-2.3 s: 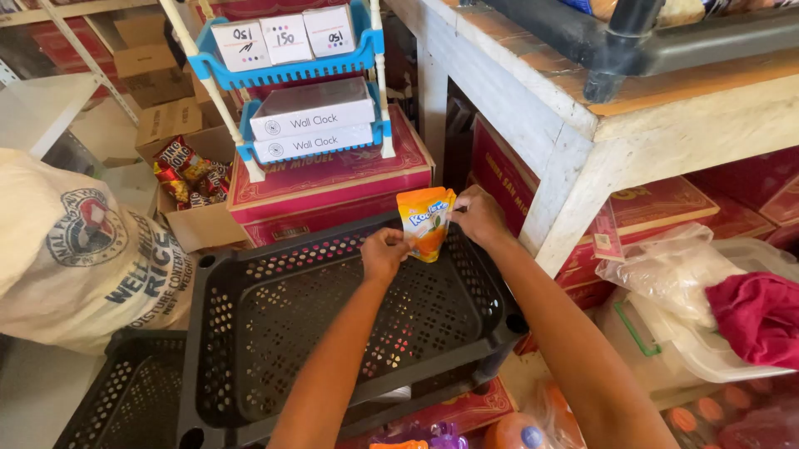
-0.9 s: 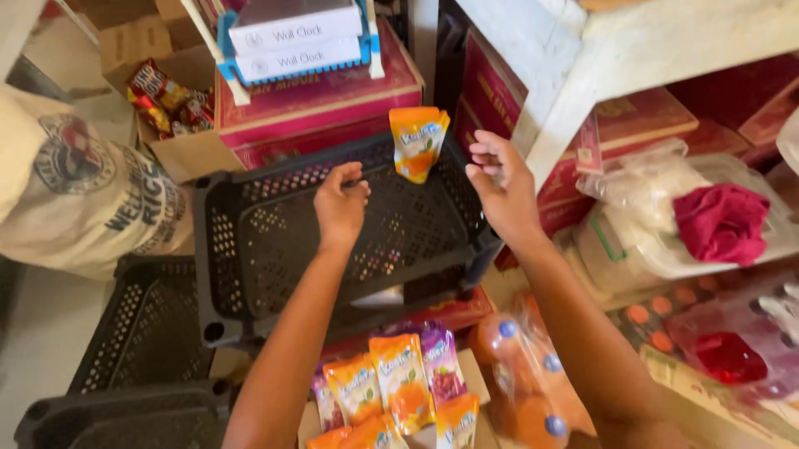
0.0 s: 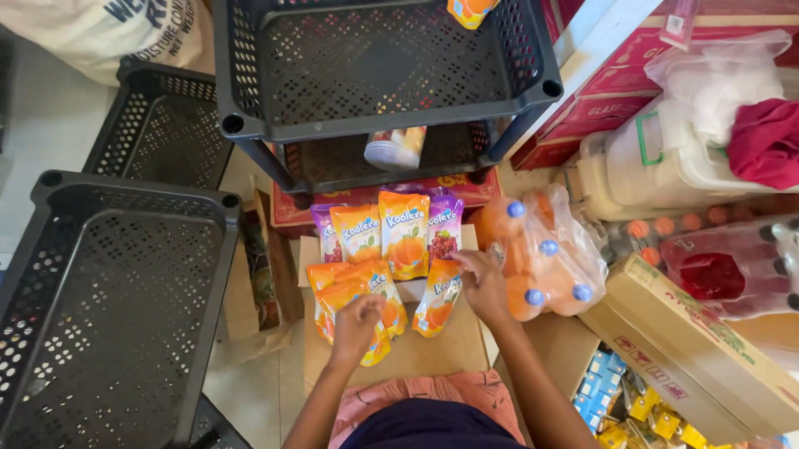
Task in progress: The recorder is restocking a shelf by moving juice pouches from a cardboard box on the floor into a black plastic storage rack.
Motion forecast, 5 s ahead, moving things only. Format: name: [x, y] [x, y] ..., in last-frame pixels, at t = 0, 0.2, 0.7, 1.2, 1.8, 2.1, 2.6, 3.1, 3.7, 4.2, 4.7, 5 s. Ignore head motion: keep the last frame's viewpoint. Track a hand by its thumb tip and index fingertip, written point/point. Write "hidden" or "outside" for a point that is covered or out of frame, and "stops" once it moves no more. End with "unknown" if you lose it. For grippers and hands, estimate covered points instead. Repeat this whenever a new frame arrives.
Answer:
orange Koolers juice pouch: [438, 298] [438, 298] [436, 297] [433, 307] [431, 312] [438, 301] [401, 199] [393, 194] [394, 200] [415, 202] [428, 195] [452, 64]
left hand: [377, 308]/[382, 300] [386, 315]/[390, 310] [407, 307]/[408, 301] [429, 316]/[422, 294] [441, 329]/[446, 313] [454, 318]/[460, 304] [396, 199]/[398, 193] [382, 198]/[379, 186] [384, 203]/[385, 194] [414, 201]/[414, 209] [410, 219]/[412, 208] [424, 80]/[425, 72]
right hand: [464, 271]/[454, 253] [451, 275]/[450, 259] [449, 275]/[446, 257] [443, 292]/[440, 286] [439, 326]/[445, 321] [451, 315]/[456, 308] [480, 242]/[464, 237] [454, 229]/[451, 229] [449, 235]/[453, 220] [458, 218]/[455, 210] [473, 204]/[472, 206] [513, 64]/[512, 59]

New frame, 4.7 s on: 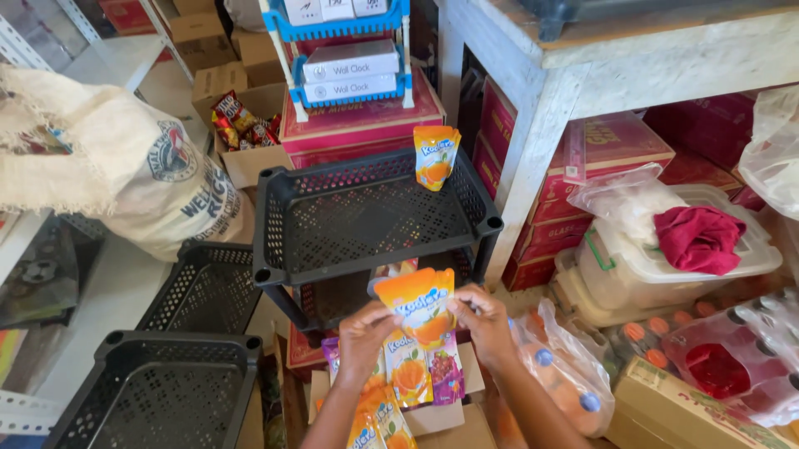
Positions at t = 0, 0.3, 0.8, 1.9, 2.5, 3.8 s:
orange Koolers juice pouch: [419, 307] [422, 205] [434, 166] [435, 169] [439, 168] [443, 177]
left hand: [399, 321]/[399, 312] [397, 217]/[398, 212] [418, 174]/[415, 175] [423, 182]/[419, 176] [422, 182]/[420, 178] [415, 186]/[411, 178]
right hand: [449, 305]/[449, 307] [454, 202]/[454, 200] [454, 159]/[461, 155] [456, 163]/[461, 160] [458, 162]/[464, 160] [467, 160]/[470, 146]

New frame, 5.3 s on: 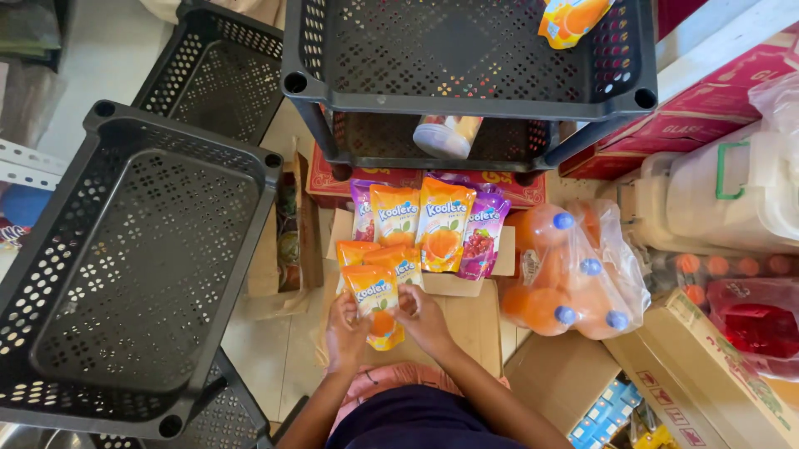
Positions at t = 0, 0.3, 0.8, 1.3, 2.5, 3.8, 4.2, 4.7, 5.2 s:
orange Koolers juice pouch: [376, 306] [383, 317] [382, 337] [423, 339] [509, 263] [618, 63] outside [601, 4] [598, 8]
left hand: [369, 316]/[348, 292] [377, 326]/[363, 299] [388, 344]/[392, 334] [429, 349]/[430, 344] [505, 245]/[510, 239] [564, 60]/[561, 61] [568, 1]/[560, 2] [570, 9]/[562, 13] [556, 36]/[553, 25]
right hand: [391, 311]/[395, 291] [389, 316]/[395, 313] [402, 345]/[397, 338] [408, 363]/[413, 320] [538, 273]/[527, 279] [683, 56]/[677, 59] outside outside [647, 4]/outside

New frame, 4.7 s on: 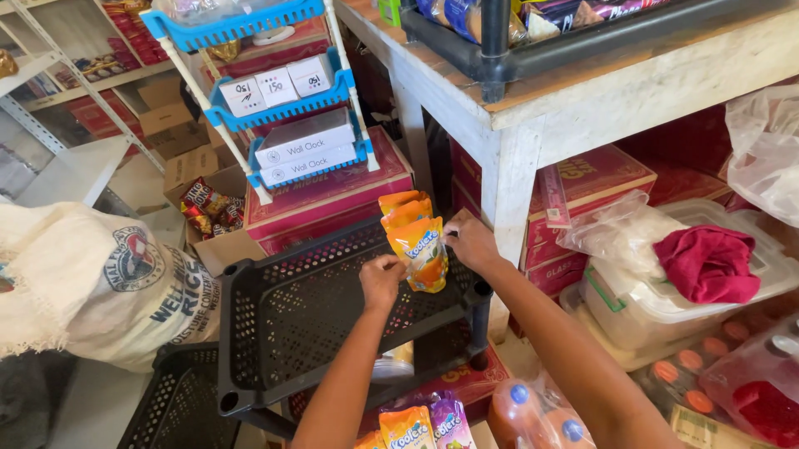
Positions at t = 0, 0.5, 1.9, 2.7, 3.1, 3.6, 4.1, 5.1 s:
left hand: [406, 261]/[404, 263] [410, 275]/[405, 269] outside outside outside outside outside outside
right hand: [442, 239]/[446, 236] [445, 244]/[449, 240] outside outside outside outside outside outside

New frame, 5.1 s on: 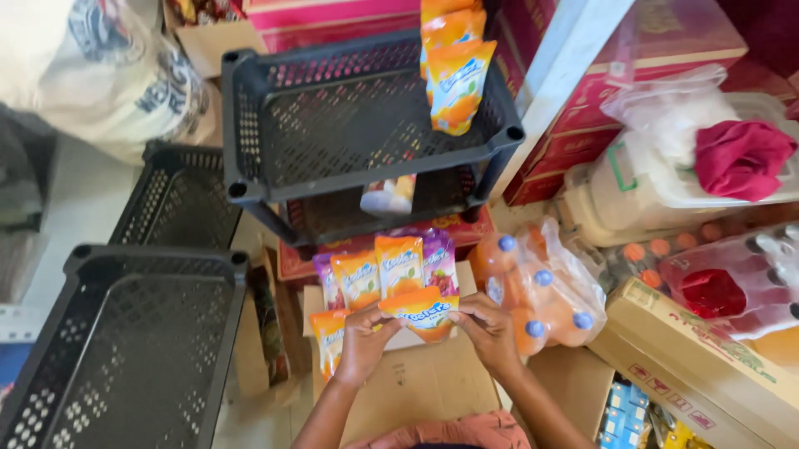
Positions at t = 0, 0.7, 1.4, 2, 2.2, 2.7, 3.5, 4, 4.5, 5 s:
orange Koolers juice pouch: [423, 314] [465, 126] [470, 116] [471, 116] [471, 116] [471, 115] [464, 130] stops
orange Koolers juice pouch: [330, 339] [330, 339] [330, 339] [330, 339] [330, 339] [330, 339] [330, 339] [331, 351] [335, 360] [341, 370]
left hand: [405, 320]/[407, 310] [438, 137]/[430, 140] [445, 127]/[444, 126] [452, 134]/[446, 138] [451, 135]/[446, 138] [452, 135]/[444, 136] [356, 311]/[356, 308] [323, 368]/[310, 362] [330, 371]/[326, 367] [341, 384]/[333, 373]
right hand: [452, 317]/[449, 310] [502, 120]/[506, 112] [500, 109]/[505, 103] [499, 109]/[505, 103] [498, 108]/[504, 102] [503, 107]/[507, 98] [449, 285]/[449, 277] [390, 376]/[386, 371] [357, 382]/[354, 377] [358, 386]/[357, 381]

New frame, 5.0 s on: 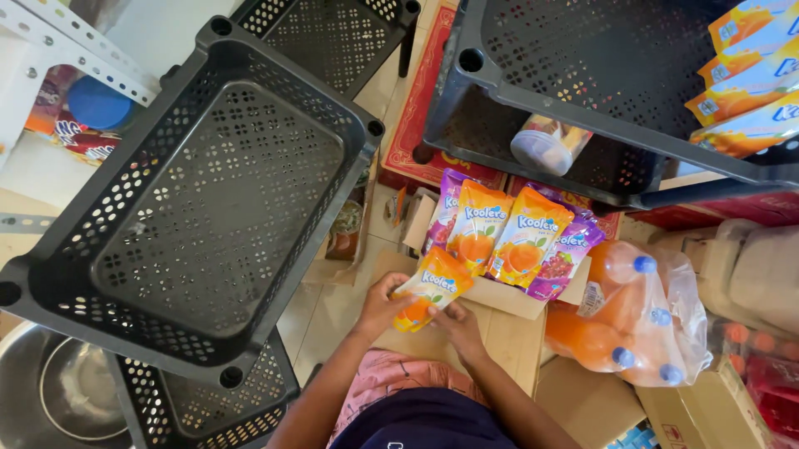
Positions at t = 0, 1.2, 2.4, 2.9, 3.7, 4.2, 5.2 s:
orange Koolers juice pouch: [432, 289] [495, 295] [689, 210] outside outside outside outside
left hand: [415, 297]/[411, 282] [475, 294]/[481, 275] [622, 204]/[608, 198] outside outside [672, 10]/outside [659, 18]/outside
right hand: [431, 307]/[427, 300] [515, 299]/[512, 294] [697, 210]/[692, 193] outside outside outside outside

